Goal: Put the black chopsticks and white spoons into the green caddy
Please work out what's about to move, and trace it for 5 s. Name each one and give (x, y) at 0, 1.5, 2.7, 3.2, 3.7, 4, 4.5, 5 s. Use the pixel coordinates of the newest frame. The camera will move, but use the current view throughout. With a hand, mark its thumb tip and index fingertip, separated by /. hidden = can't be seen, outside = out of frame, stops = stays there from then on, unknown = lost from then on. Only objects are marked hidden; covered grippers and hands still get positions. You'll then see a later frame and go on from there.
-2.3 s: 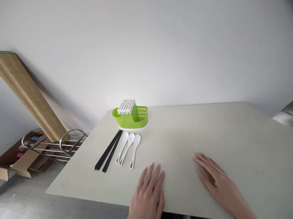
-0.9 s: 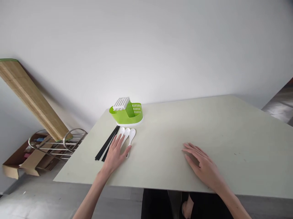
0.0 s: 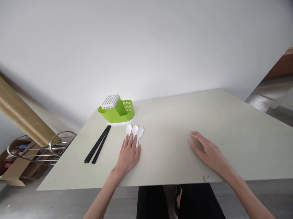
green utensil caddy: (117, 112) (117, 112) (117, 112) (117, 112) (124, 109) (137, 107) (162, 105) (162, 105)
white spoon: (128, 133) (176, 135) stops
white spoon: (135, 133) (182, 136) stops
white spoon: (139, 136) (189, 138) stops
pair of black chopsticks: (96, 144) (103, 135) (141, 137) (137, 143) stops
pair of black chopsticks: (98, 144) (103, 139) (146, 145) (143, 145) stops
pair of black chopsticks: (101, 145) (102, 144) (152, 146) stops
left hand: (139, 147)/(137, 136) (104, 147)/(104, 135) (137, 143)/(139, 132) (104, 100)/(103, 92) (110, 100)/(112, 97) (127, 96)/(128, 94) (162, 93)/(159, 90) (143, 110)/(139, 97)
right hand: (191, 143)/(189, 136) (197, 143)/(197, 133) (198, 143)/(197, 134) (198, 142)/(197, 134) (198, 141)/(196, 134) (198, 140)/(196, 134) (199, 140)/(195, 134) (201, 140)/(196, 134)

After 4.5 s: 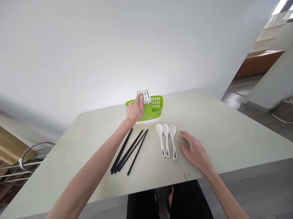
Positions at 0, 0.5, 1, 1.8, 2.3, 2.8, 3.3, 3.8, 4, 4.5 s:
pair of black chopsticks: (122, 150) (122, 150) (122, 150) (122, 147) (119, 144) (116, 144) (116, 144) (116, 143) (115, 144) (129, 143)
left hand: (143, 98)/(141, 95) (123, 117)/(119, 103) (111, 147)/(106, 140) (120, 152)/(115, 138) (116, 151)/(115, 151) (112, 150)/(111, 151) (110, 150)/(111, 150) (111, 151)/(111, 152) (110, 151)/(111, 152) (121, 150)/(124, 152)
right hand: (181, 142)/(178, 136) (183, 141)/(179, 135) (182, 142)/(178, 137) (181, 144)/(178, 137) (181, 144)/(178, 137) (181, 144)/(179, 137) (181, 144)/(179, 137) (181, 144)/(179, 137) (181, 144)/(179, 138) (172, 142)/(171, 137)

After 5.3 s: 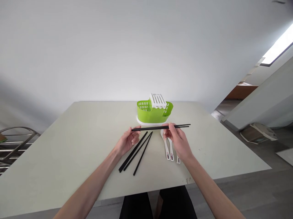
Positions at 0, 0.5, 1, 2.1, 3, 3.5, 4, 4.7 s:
pair of black chopsticks: (160, 128) (159, 127) (160, 123) (144, 92) (144, 100) stops
left hand: (132, 127)/(140, 128) (131, 129)/(137, 128) (134, 129)/(138, 131) (107, 120)/(116, 121) (107, 121)/(113, 123) (110, 122)/(113, 123) (125, 124)/(127, 125) (124, 122)/(128, 125)
right hand: (170, 124)/(162, 127) (169, 122)/(161, 127) (170, 119)/(167, 122) (148, 79)/(153, 85) (145, 89)/(150, 92) (151, 84)/(151, 84) (149, 136)/(151, 139) (148, 133)/(147, 135)

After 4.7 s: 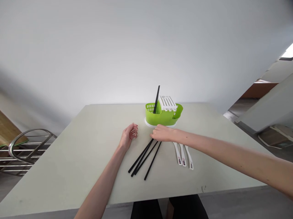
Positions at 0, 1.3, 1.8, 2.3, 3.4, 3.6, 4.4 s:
pair of black chopsticks: (141, 156) (152, 125) (161, 85) (155, 101) (154, 102) (154, 102) (156, 100)
left hand: (134, 123)/(137, 127) (143, 133)/(145, 139) (136, 126)/(141, 131) (137, 126)/(142, 131) (138, 127)/(142, 131) (138, 127)/(142, 131) (141, 128)/(144, 131)
right hand: (158, 134)/(157, 137) (158, 119)/(159, 122) (170, 71)/(175, 75) (156, 95)/(158, 98) (152, 93)/(155, 94) (152, 92)/(154, 94) (165, 146)/(158, 145)

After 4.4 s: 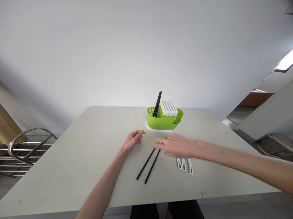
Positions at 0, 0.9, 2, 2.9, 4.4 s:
pair of black chopsticks: (150, 164) (145, 155) (153, 129) (164, 93) (158, 102)
left hand: (143, 131)/(145, 134) (147, 135)/(147, 137) (145, 136)/(150, 140) (141, 129)/(142, 130) (142, 131)/(143, 135)
right hand: (166, 150)/(159, 148) (166, 142)/(161, 144) (158, 124)/(160, 127) (175, 77)/(179, 82) (155, 111)/(154, 114)

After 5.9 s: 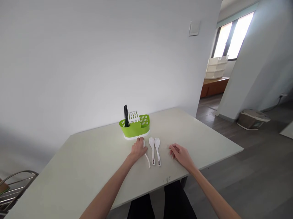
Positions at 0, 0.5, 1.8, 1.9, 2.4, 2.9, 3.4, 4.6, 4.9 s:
white spoon: (146, 153) (126, 146) (118, 125) (118, 125) (120, 125) stops
white spoon: (152, 149) (152, 149) (152, 149) (152, 149) (152, 149) (152, 149) (152, 149) (128, 154) (114, 125)
left hand: (145, 148)/(145, 140) (126, 136)/(125, 135) (119, 127)/(123, 126) (118, 127)/(123, 126) (115, 127)/(124, 126) (121, 129)/(125, 124) (123, 124)/(127, 121) (136, 142)/(137, 144) (118, 115)/(119, 117)

